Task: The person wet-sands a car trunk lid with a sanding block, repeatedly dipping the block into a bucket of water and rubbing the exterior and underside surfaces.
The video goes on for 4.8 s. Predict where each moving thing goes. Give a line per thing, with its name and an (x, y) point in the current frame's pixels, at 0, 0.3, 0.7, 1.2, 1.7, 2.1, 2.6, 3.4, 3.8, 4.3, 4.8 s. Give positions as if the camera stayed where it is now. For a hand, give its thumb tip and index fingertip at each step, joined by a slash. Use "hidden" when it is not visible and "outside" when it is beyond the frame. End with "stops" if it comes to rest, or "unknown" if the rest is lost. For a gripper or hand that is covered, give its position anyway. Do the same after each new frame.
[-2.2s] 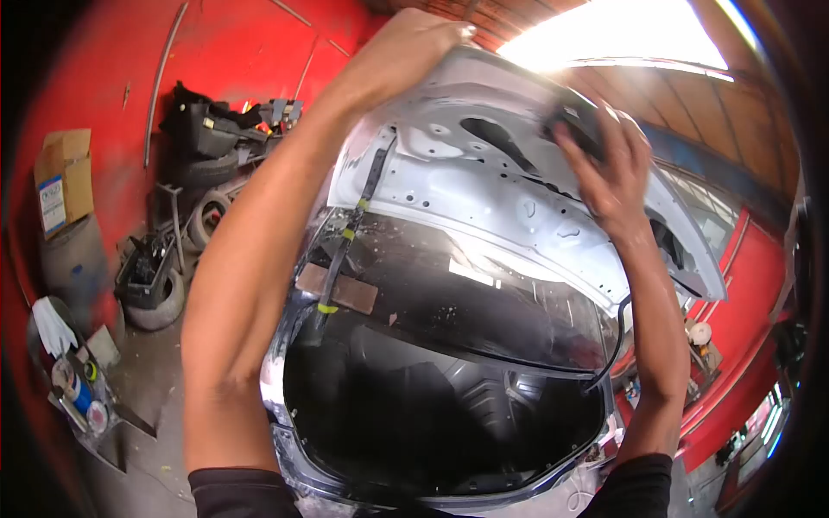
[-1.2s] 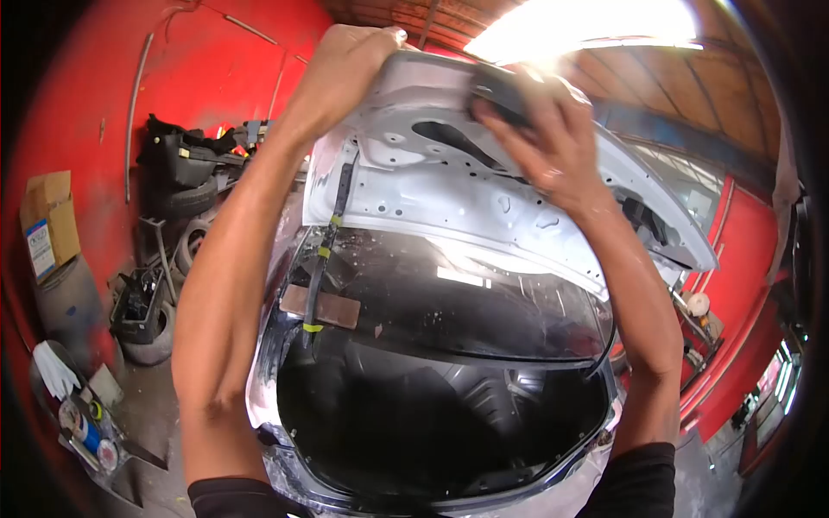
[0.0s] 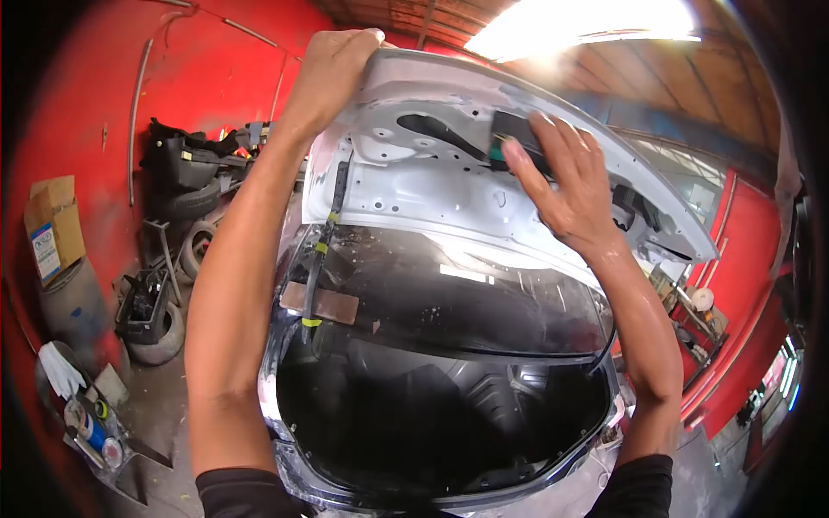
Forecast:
teal sanding block with black sandpaper: (518, 142) (484, 113) (442, 113) (473, 124) (447, 116) (429, 114) (498, 135) (417, 113) (404, 116) (462, 124) (390, 116)
white car trunk lid: (479, 175) (476, 176) (472, 179) (465, 177) (465, 181) (471, 182) (460, 179) (463, 184) (462, 187) (458, 186) (467, 186)
left hand: (377, 38)/(390, 56) (376, 38)/(385, 56) (381, 35)/(387, 55) (377, 37)/(383, 55) (378, 38)/(388, 52) (377, 35)/(383, 57) (372, 39)/(377, 57) (371, 35)/(372, 64) (370, 40)/(384, 57) (368, 33)/(377, 50) (370, 35)/(382, 55)
right hand: (524, 162)/(506, 131) (503, 141)/(486, 106) (467, 143)/(442, 104) (503, 151)/(487, 112) (475, 148)/(458, 108) (465, 143)/(439, 103) (514, 154)/(497, 114) (448, 144)/(419, 103) (441, 143)/(413, 106) (480, 149)/(469, 112) (432, 147)/(404, 110)

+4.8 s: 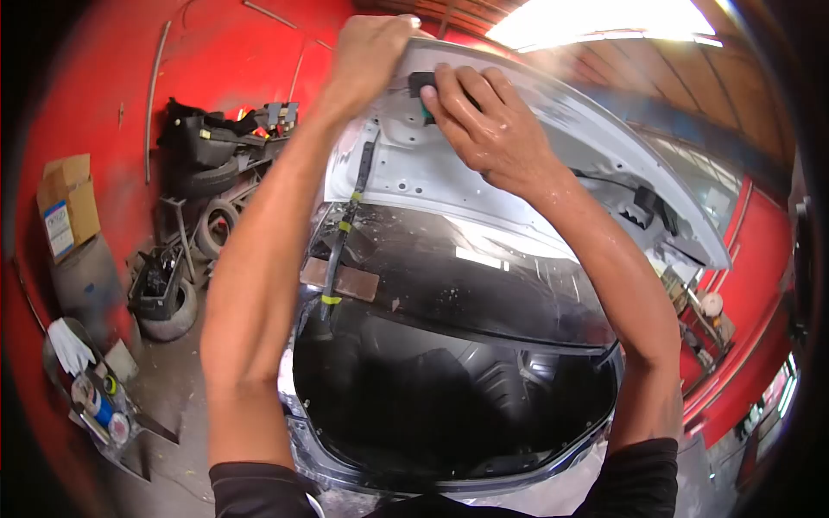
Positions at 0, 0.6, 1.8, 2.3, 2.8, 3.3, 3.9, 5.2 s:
teal sanding block with black sandpaper: (430, 97) (496, 111) (445, 108) (552, 139) (449, 105) (654, 134) (636, 106) (648, 114)
white car trunk lid: (499, 168) (500, 166) (521, 167) (524, 170) (545, 169) (557, 167) (586, 172) (582, 170)
left hand: (413, 20)/(421, 39) (405, 23)/(418, 41) (413, 21)/(425, 45) (407, 22)/(421, 44) (417, 21)/(431, 44) (426, 15)/(427, 43) (572, 170)/(605, 136) (502, 79)/(485, 49)
right hand: (468, 129)/(444, 92) (508, 139)/(501, 100) (479, 135)/(461, 96) (556, 170)/(557, 135) (473, 139)/(465, 103) (640, 146)/(666, 113) (635, 108)/(641, 93) (646, 113)/(643, 112)

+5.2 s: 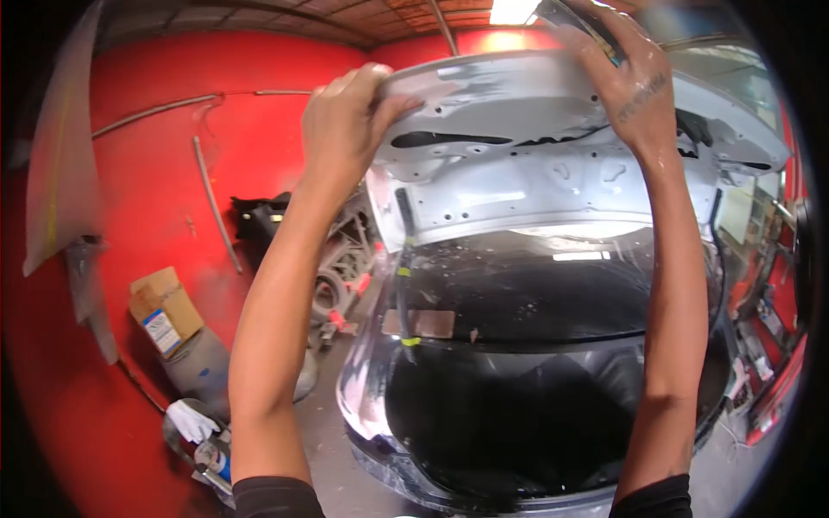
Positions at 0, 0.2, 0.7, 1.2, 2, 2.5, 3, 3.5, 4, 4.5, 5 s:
teal sanding block with black sandpaper: (583, 28) (604, 46) (595, 41) (413, 465) outside outside outside outside outside (388, 437) (430, 389)
white car trunk lid: (551, 149) (538, 151) (492, 161) (328, 238) (471, 372) (453, 308) (484, 285) (476, 332) (434, 317) (385, 301) (394, 310)
left hand: (418, 101)/(387, 82) (369, 124)/(358, 106) (335, 120)/(342, 117) (284, 246)/(306, 214) (326, 360)/(339, 351) (349, 258)/(380, 226) (382, 284)/(396, 241) (362, 299)/(384, 267) (371, 275)/(409, 250) (364, 285)/(408, 266) (374, 287)/(419, 270)
right hand: (572, 30)/(581, 30) (576, 41)/(592, 44) (577, 45)/(583, 27) (396, 486)/(425, 464) outside outside outside outside outside (358, 435)/(435, 457) (405, 385)/(486, 414)

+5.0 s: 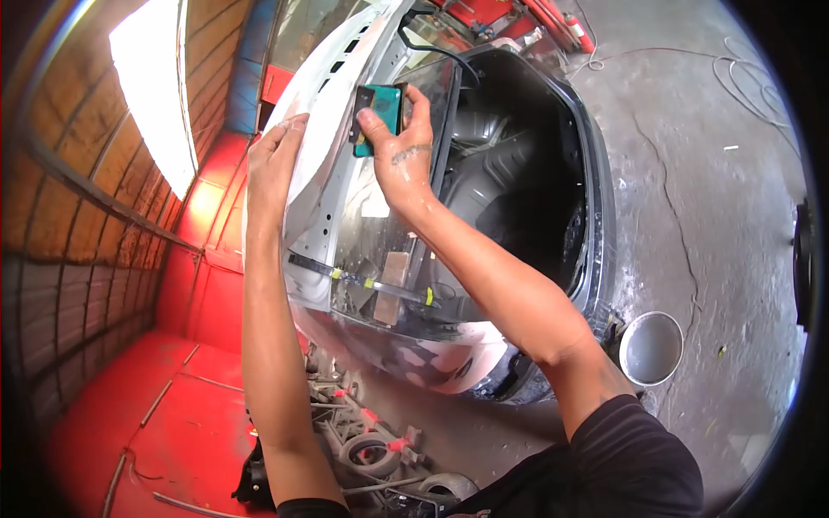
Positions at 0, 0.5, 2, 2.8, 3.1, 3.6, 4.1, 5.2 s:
teal sanding block with black sandpaper: (377, 118) (377, 108) (367, 123) (365, 134) (363, 144) (377, 94) (368, 129) (375, 109)
right hand: (363, 113)/(400, 92) (362, 104)/(402, 88) (353, 111)/(391, 93) (354, 119)/(392, 100) (350, 129)/(390, 102) (361, 94)/(399, 79) (355, 114)/(394, 95) (358, 99)/(397, 83)

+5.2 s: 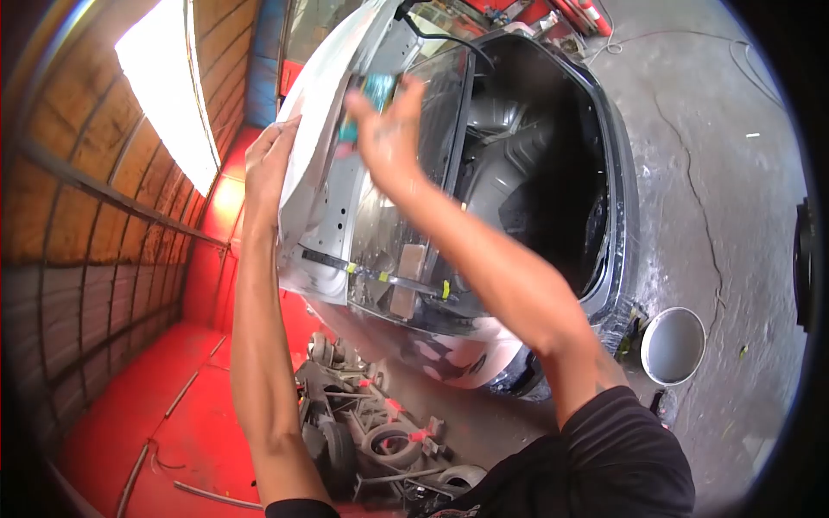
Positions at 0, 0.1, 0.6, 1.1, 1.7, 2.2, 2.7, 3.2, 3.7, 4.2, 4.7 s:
teal sanding block with black sandpaper: (368, 104) (361, 131) (368, 91) (368, 102) (365, 112) (368, 87) (370, 95) (371, 103) (385, 70) (373, 114) (390, 67)
white car trunk lid: (324, 140) (325, 135) (322, 138) (325, 134) (325, 134) (323, 132) (325, 132) (328, 128) (332, 123) stops
right hand: (348, 96)/(390, 75) (345, 109)/(388, 86) (349, 86)/(388, 72) (349, 95)/(388, 78) (347, 99)/(387, 80) (351, 79)/(389, 65) (351, 87)/(392, 70) (355, 87)/(393, 74) (367, 70)/(405, 55) (358, 94)/(397, 81) (367, 71)/(409, 56)

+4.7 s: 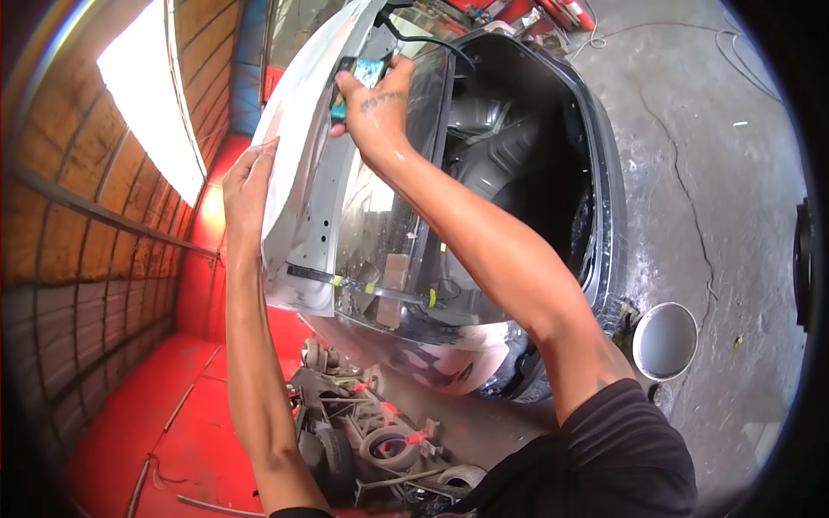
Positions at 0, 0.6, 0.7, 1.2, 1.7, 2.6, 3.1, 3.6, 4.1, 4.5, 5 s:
teal sanding block with black sandpaper: (358, 84) (350, 99) (351, 103) (444, 113) (682, 351) (674, 367) (675, 339) (674, 317) (425, 183) (343, 129) (352, 106)
white car trunk lid: (307, 148) (306, 149) (304, 151) (313, 139) (328, 135) (436, 176) (355, 146) (308, 161) (304, 151) stops
left hand: (270, 145)/(277, 142) (269, 146)/(279, 141) (268, 146)/(277, 141) (267, 148)/(274, 137) (260, 148)/(270, 139) (437, 134)/(431, 129) (309, 141)/(312, 131) (271, 150)/(277, 143) stops
right hand: (333, 91)/(378, 70) (331, 102)/(372, 83) (329, 101)/(368, 84) (435, 117)/(466, 86) (677, 349)/(689, 329) (667, 362)/(671, 359) (674, 340)/(674, 327) (671, 314)/(681, 302) (411, 188)/(442, 151) (332, 122)/(371, 105) (333, 105)/(378, 84)

